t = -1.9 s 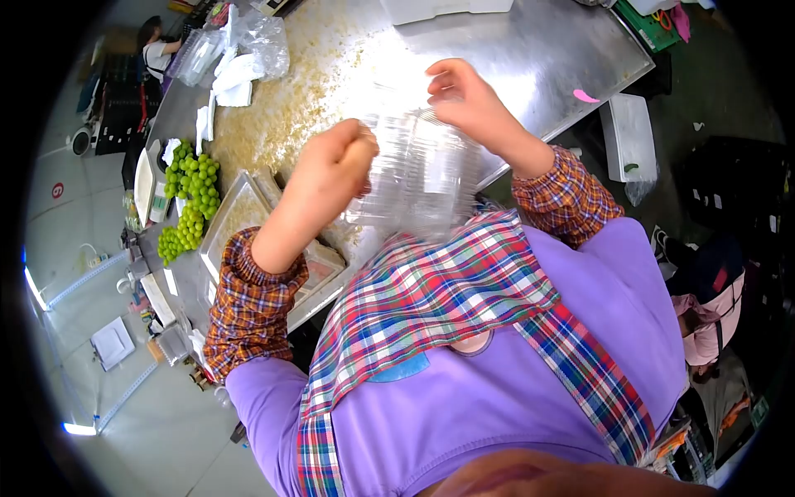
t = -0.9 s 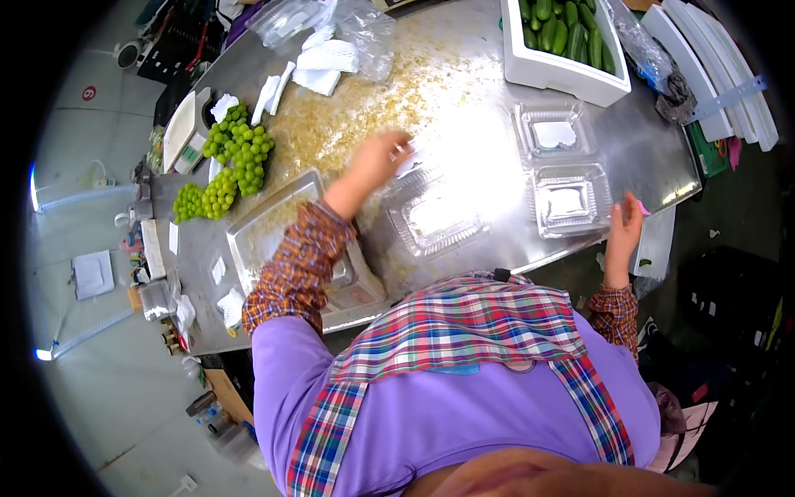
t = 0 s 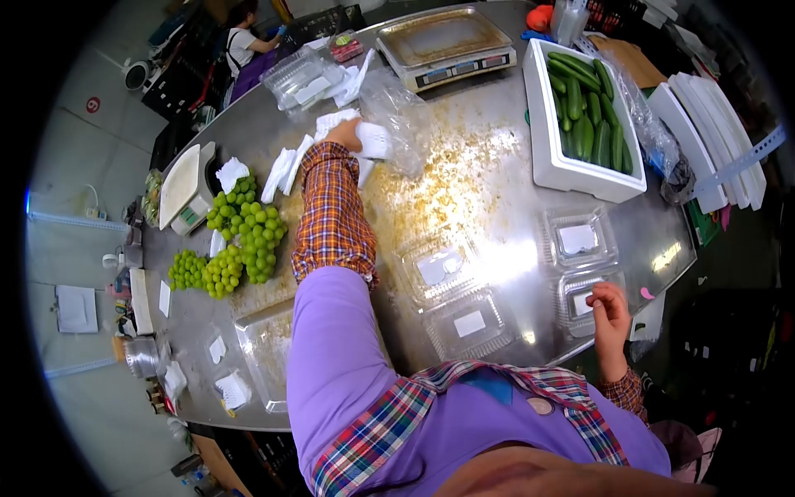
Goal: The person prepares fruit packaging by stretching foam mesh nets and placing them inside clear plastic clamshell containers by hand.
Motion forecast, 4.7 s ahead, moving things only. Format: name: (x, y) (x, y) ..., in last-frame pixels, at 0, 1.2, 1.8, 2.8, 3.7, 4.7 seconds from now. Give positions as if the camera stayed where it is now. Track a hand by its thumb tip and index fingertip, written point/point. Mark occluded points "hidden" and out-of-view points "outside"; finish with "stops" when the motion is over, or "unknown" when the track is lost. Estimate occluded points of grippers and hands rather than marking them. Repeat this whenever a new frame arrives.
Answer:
white foam mesh net: (280, 171) (280, 171) hidden (284, 124) (479, 327) (463, 356)
white foam mesh net: (366, 139) (454, 220) stops
white foam mesh net: (358, 155) (410, 219) stops
white foam mesh net: (335, 124) (357, 206) stops
bunch of white foam nets: (348, 84) (350, 74) (395, 136) stops
white foam mesh net: (361, 72) (366, 69) (471, 118) (471, 118) hidden hidden
crumpled clear plastic bag: (400, 114) (410, 112) (453, 182) stops
left hand: (355, 144)/(363, 120) (368, 93)/(352, 77) (343, 124)/(353, 118) (269, 118)/(256, 121) (408, 319)/(406, 327) (458, 339)/(462, 327)
right hand: (596, 302)/(594, 294) (509, 309)/(507, 308) (509, 312)/(508, 313) (512, 314)/(508, 314) (557, 286)/(542, 293) (471, 345)/(453, 346)

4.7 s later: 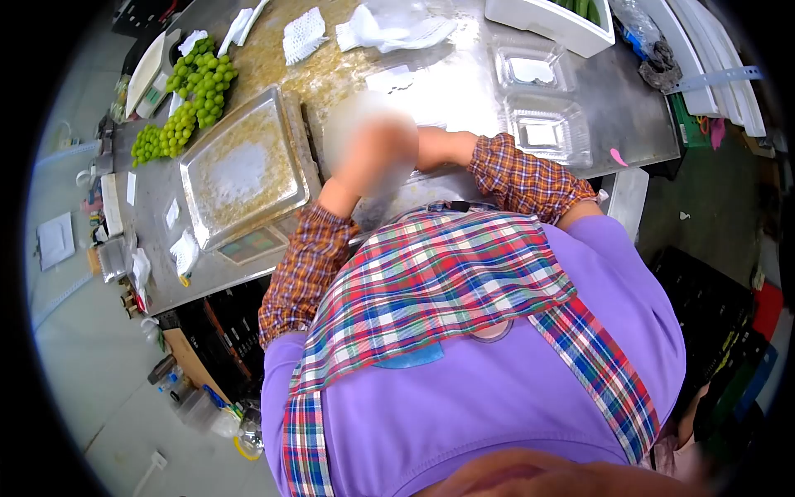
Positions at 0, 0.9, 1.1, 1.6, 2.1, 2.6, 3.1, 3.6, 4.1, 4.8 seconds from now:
clear plastic clamshell container: (404, 112) (399, 108) (403, 110) (417, 115) (417, 115) (399, 117) (403, 125) (414, 133) stops
clear plastic clamshell container: (539, 102) (536, 108) (538, 107) (539, 104) (556, 99) (582, 59) (510, 67) (488, 78) (481, 79) (489, 77)
clear plastic clamshell container: hidden hidden hidden hidden (553, 143) (540, 126) stops
stack of clear clamshell containers: (539, 104) (539, 104) (539, 104) (539, 104) (546, 121) (540, 126) stops
white foam mesh net: (404, 168) (416, 142) (419, 145) (420, 142) (420, 142) (409, 143) (420, 151) (423, 150) (418, 143) (414, 149)
left hand: (394, 141)/(399, 127) (393, 141)/(396, 129) (395, 137)/(396, 124) (507, 166)/(518, 156) (514, 173)/(531, 156) (409, 159)/(412, 138) (420, 165)/(428, 154) (410, 155)/(413, 154) (396, 144)/(402, 132) (387, 143)/(384, 129)
right hand: (415, 160)/(396, 161) (556, 167)/(555, 165) (552, 171)/(551, 167) (553, 160)/(555, 155) (572, 91)/(557, 75) (644, 51)/(627, 42) (623, 58)/(612, 70) (604, 68)/(591, 82) (600, 78)/(584, 88) (596, 78)/(585, 90)

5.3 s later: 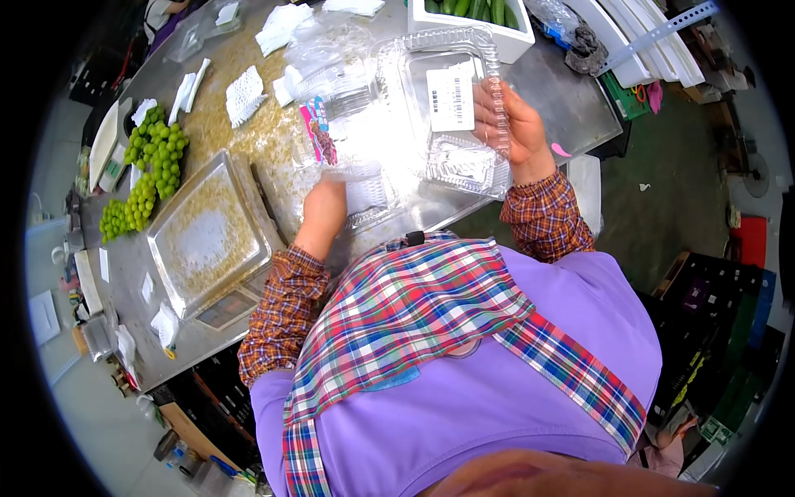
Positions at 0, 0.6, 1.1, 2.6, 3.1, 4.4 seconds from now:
clear plastic clamshell container: (358, 174) (349, 174) (338, 169) (333, 202) stops
clear plastic clamshell container: (407, 112) (399, 119) (359, 120) (406, 134) (424, 139) (373, 146)
white foam mesh net: hidden hidden hidden (306, 186) (262, 151) (346, 148)
left hand: (335, 193)/(336, 189) (329, 190)/(333, 183) (332, 195)/(334, 188) (225, 218)/(232, 201) (279, 184)/(286, 159) (345, 184)/(355, 167)
right hand: (507, 82)/(499, 96) (497, 85)/(488, 94) (369, 164)/(371, 161) (388, 105)/(371, 108) (414, 150)/(406, 130) (414, 128)/(408, 122)

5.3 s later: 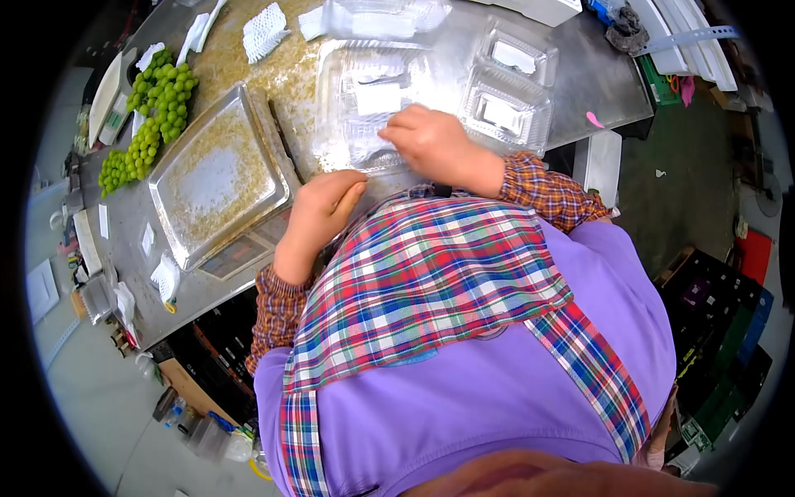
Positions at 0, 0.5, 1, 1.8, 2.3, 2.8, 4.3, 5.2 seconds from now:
clear plastic clamshell container: (379, 75) (393, 90) (386, 99) (386, 116) stops
clear plastic clamshell container: (509, 87) (509, 87) (509, 87) (509, 87) (509, 87) (509, 87) (517, 93) (604, 95)
stack of clear clamshell containers: (509, 89) (509, 89) (509, 89) (509, 89) (509, 89) (509, 89) (509, 89) (584, 110)
white foam mesh net: (385, 19) (385, 19) (385, 19) (388, 53) (384, 75) (384, 141) (390, 148) (390, 148)
left hand: (361, 186)/(364, 176) (395, 138)/(397, 133) (396, 159)/(398, 141) (335, 78)/(354, 71) (285, 103)/(302, 114) (306, 99)/(311, 87) (436, 77)/(433, 74) (576, 59)/(577, 71)
right hand: (399, 143)/(388, 138) (403, 175)/(406, 161) (414, 177)/(404, 163) (417, 36)/(422, 49) (482, 18)/(464, 27) (398, 165)/(388, 162) (550, 62)/(553, 53) (604, 94)/(619, 92)

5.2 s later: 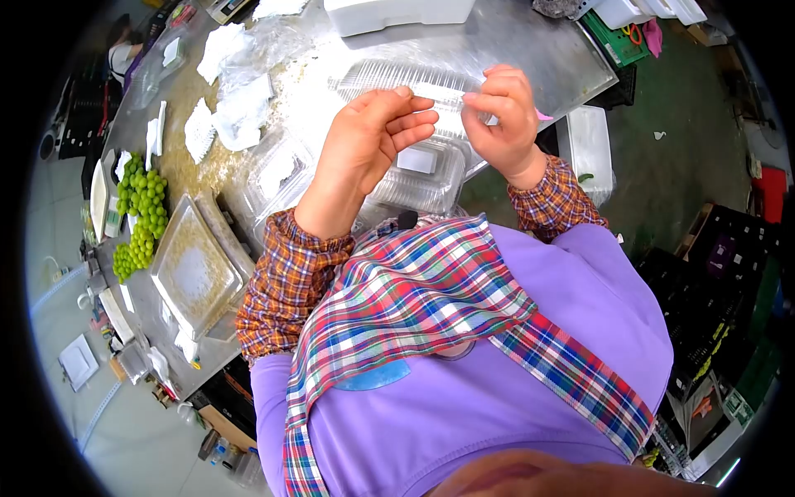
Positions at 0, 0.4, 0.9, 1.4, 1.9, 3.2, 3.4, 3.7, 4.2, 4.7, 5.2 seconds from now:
clear plastic clamshell container: (412, 130) (404, 147) (395, 158) (400, 154) (437, 108) (262, 204) (261, 209) (267, 199) (262, 200) (276, 198) (277, 199)
stack of clear clamshell containers: (416, 149) (414, 155) (408, 164) (413, 164) (435, 138) (368, 141) stops
white foam mesh net: (245, 114) (245, 114) (245, 114) (245, 114) (245, 114) (245, 114) (245, 114) (245, 114) (245, 114) (245, 114) (283, 64)
crumpled clear plastic bag: (255, 72) (255, 72) (255, 72) (255, 72) (255, 72) (255, 72) (255, 72) (255, 72) (255, 72) (245, 78) (294, 19)
left hand: (399, 88)/(416, 96) (395, 118)/(410, 123) (388, 140)/(405, 145) (399, 142)/(417, 147) (383, 153)/(393, 157) (274, 273)/(243, 234) (321, 273)/(311, 250) (311, 257)/(309, 246) (303, 262)/(309, 245) (328, 258)/(314, 228) (323, 251)/(308, 226)
right hand: (467, 102)/(470, 97) (457, 130)/(455, 129) (446, 164)/(445, 152) (425, 146)/(403, 114) (460, 40)/(454, 29) (285, 179)/(274, 162) (278, 185)/(271, 163) (276, 164)/(275, 136) (276, 168)/(273, 139) (237, 96)/(216, 92) (285, 35)/(275, 41)

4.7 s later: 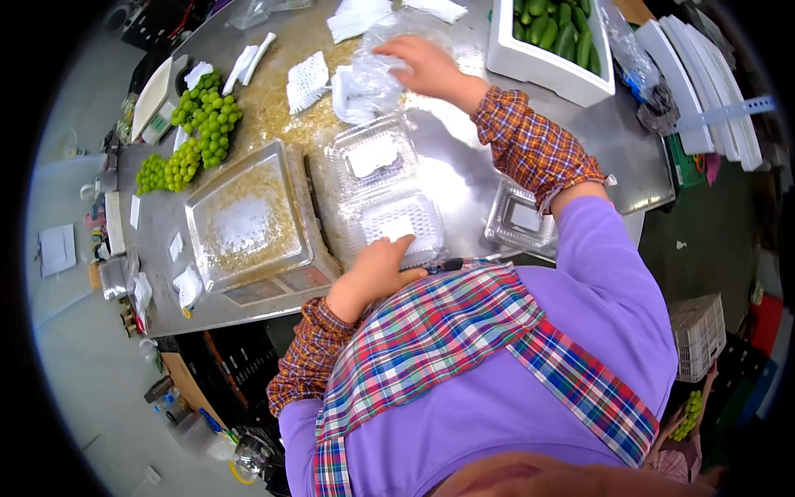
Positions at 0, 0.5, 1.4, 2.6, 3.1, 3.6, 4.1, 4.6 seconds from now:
white foam mesh net: (369, 89) (424, 62) (414, 80) (348, 207) (338, 210) (400, 234) (423, 219) (411, 195)
white foam mesh net: (344, 96) (344, 96) (344, 96) (344, 96) (344, 96) (344, 96) (344, 96) (401, 43)
crumpled clear plastic bag: (391, 56) (449, 24) (457, 67) stops
left hand: (420, 273)/(412, 238) (418, 265)/(406, 234) (366, 181)/(361, 164) (254, 239)/(261, 228) (281, 193)/(284, 180) (384, 228)/(390, 216) (408, 242)/(408, 209) (396, 212)/(395, 181)
right hand: (393, 71)/(375, 54) (442, 36)/(427, 35) (432, 66)/(421, 80) (435, 116)/(403, 137) (380, 245)/(365, 232) (416, 247)/(396, 252) (391, 136)/(385, 130) (421, 51)/(417, 44)

